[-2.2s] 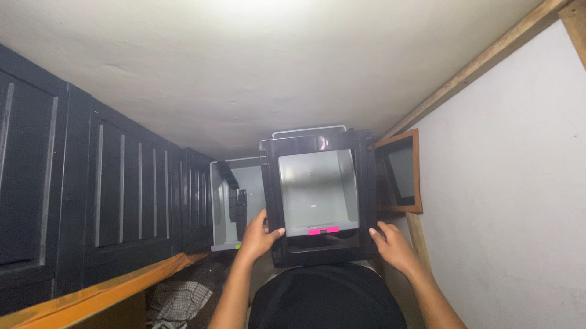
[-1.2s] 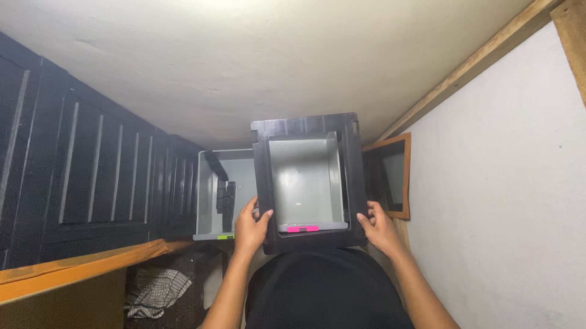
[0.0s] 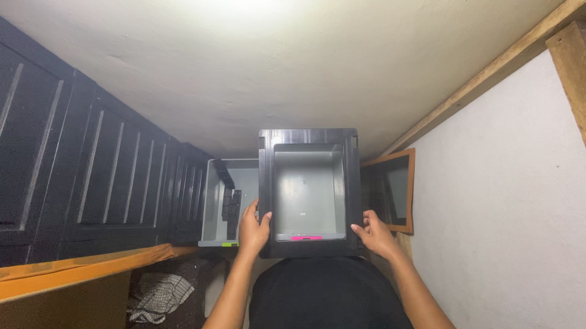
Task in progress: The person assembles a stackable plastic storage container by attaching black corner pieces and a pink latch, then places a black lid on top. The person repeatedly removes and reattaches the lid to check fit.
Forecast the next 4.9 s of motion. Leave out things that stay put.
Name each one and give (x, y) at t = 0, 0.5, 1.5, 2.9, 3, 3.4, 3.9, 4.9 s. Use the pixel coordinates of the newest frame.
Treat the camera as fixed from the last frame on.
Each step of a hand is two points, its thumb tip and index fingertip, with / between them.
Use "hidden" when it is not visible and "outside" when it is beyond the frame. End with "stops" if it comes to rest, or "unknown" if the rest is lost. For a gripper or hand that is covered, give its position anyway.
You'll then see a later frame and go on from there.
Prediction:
black rectangular plastic lid frame: (309, 192) (308, 194) (289, 201) (289, 202) (295, 207) (291, 192) (283, 174) (246, 187)
left hand: (269, 213)/(257, 198) (266, 213)/(254, 197) (242, 214)/(234, 198) (259, 192)/(265, 181) (253, 195)/(255, 180) (240, 183)/(240, 166) (242, 179)/(221, 151) (180, 179)/(225, 163)
right hand: (354, 225)/(365, 215) (352, 227)/(363, 217) (328, 241)/(341, 233) (283, 228)/(293, 208) (321, 222)/(341, 202) (338, 208)/(340, 213) (327, 185)/(327, 182) (270, 263)/(274, 234)

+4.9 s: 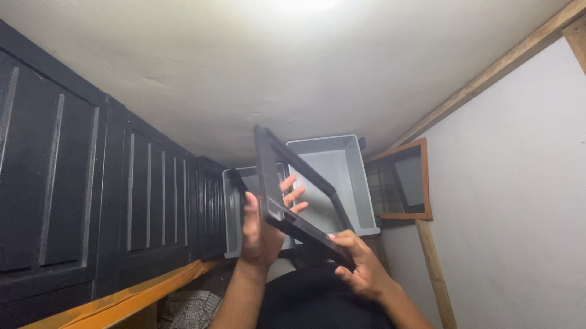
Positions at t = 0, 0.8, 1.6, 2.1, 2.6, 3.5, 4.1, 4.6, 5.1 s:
black rectangular plastic lid frame: (304, 199) (342, 212) (327, 198) (311, 220) (312, 203) (325, 218) (309, 216) (306, 219) (272, 222)
left hand: (247, 199)/(282, 178) (321, 277)/(330, 224) (297, 219)/(309, 198) (304, 221)/(310, 217) (326, 245)/(317, 225) (281, 243)/(280, 215) (234, 249)/(245, 254) (243, 243)/(244, 230) (218, 229)/(216, 229)
right hand: (335, 271)/(333, 242) (362, 216)/(347, 192) (343, 264)/(340, 242) (376, 269)/(337, 268) (331, 245)/(321, 228) (327, 276)/(343, 284) (319, 298)/(330, 266) (319, 287)/(330, 252) (294, 273)/(298, 245)

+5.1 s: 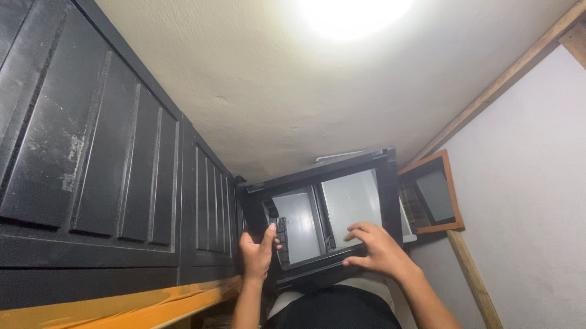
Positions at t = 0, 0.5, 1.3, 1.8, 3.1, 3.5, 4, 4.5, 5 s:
black rectangular plastic lid frame: (322, 219) (323, 226) (311, 222) (330, 224) (326, 202) (329, 217) (330, 226) (328, 227) (323, 224)
left hand: (273, 227)/(269, 229) (267, 225)/(263, 227) (280, 240)/(274, 238) (283, 242)/(280, 223) (289, 227)/(279, 220) (282, 224)/(277, 220) (277, 231)/(279, 225) (282, 239)/(276, 225) (277, 235)/(273, 226)
right hand: (348, 266)/(349, 240) (369, 184)/(417, 149) (343, 207)/(340, 195) (343, 224)/(342, 212) (379, 200)/(375, 198) (373, 200)/(367, 205) (372, 210)/(368, 210) stops

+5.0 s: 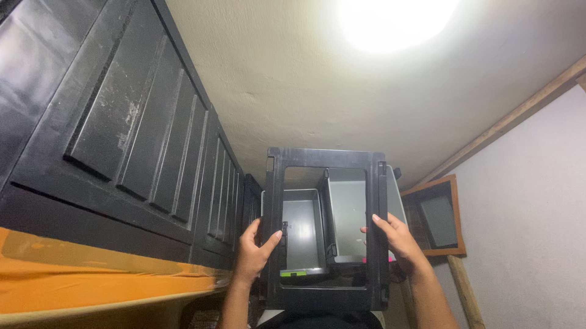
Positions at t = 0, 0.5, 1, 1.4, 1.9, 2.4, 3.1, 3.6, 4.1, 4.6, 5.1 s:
black rectangular plastic lid frame: (325, 227) (321, 221) (334, 225) (344, 218) (339, 207) (348, 223) (340, 248) (338, 241) (341, 219) (336, 223) (322, 218)
left hand: (280, 232)/(276, 223) (270, 221)/(269, 218) (268, 212)/(272, 208) (266, 213)/(276, 217) (264, 213)/(271, 222) (287, 236)/(292, 227) (319, 251)/(320, 235) (295, 234)/(295, 223) (289, 235)/(276, 211) (287, 228)/(286, 215) (282, 220)/(283, 215)
right hand: (374, 216)/(367, 220) (375, 213)/(366, 210) (391, 205)/(386, 200) (407, 203)/(404, 194) (407, 206)/(406, 196) (403, 202)/(390, 208) (351, 239)/(337, 250) (373, 231)/(364, 240) (390, 223)/(405, 200) (377, 227)/(387, 204) (322, 304)/(324, 267)

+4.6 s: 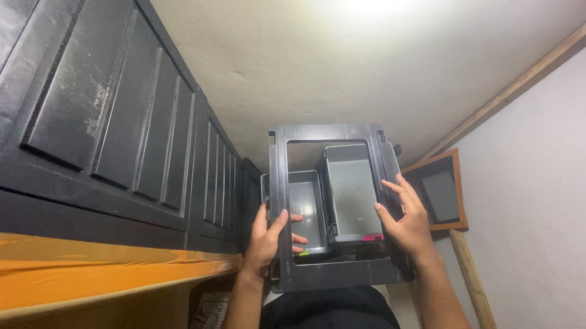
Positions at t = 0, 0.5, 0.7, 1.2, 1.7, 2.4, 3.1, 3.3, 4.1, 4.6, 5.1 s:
black rectangular plastic lid frame: (333, 204) (320, 199) (335, 197) (345, 198) (355, 192) (337, 213) (363, 205) (376, 203) (381, 191) (384, 169) (403, 164)
left hand: (284, 211)/(283, 199) (279, 203)/(280, 199) (283, 205)/(293, 197) (294, 215)/(284, 196) (302, 223)/(289, 202) (305, 221)/(298, 221) (335, 217)/(325, 207) (351, 212)/(341, 204) (356, 207)/(336, 196) (354, 197)/(335, 189) (428, 177)/(401, 162)
right hand: (375, 205)/(384, 181) (322, 283)/(323, 248) (324, 293)/(330, 260) (321, 286)/(333, 263) (317, 276)/(328, 244) (331, 300)/(334, 263) (402, 219)/(419, 195) (419, 220)/(435, 213) (420, 213)/(424, 205) (437, 193)/(444, 186) (433, 214)/(429, 190)

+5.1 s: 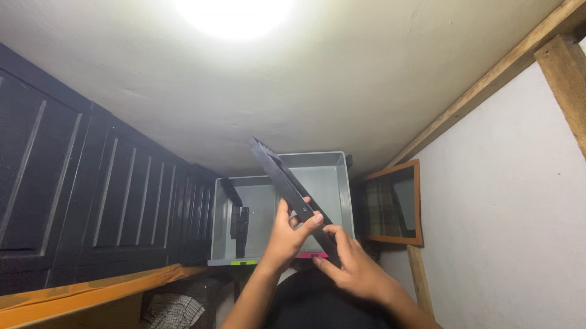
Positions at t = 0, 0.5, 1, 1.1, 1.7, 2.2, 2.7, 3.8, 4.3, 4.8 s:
black rectangular plastic lid frame: (297, 199) (299, 212) (316, 206) (315, 202) (318, 207) (318, 205) stops
left hand: (317, 218)/(302, 194) (265, 220)/(264, 196) (260, 213)/(265, 194) (258, 208)/(262, 191) (260, 208)/(254, 191) (262, 207)/(251, 190) (265, 209)/(251, 189) (263, 212)/(250, 186) stops
right hand: (316, 261)/(324, 229) (346, 224)/(355, 203) (378, 204)/(367, 204) (379, 202)/(370, 203) (379, 209)/(377, 204) (370, 207)/(370, 203) (368, 211)/(374, 204) (367, 217)/(365, 196) (367, 210)/(370, 201) (367, 209)/(368, 199)

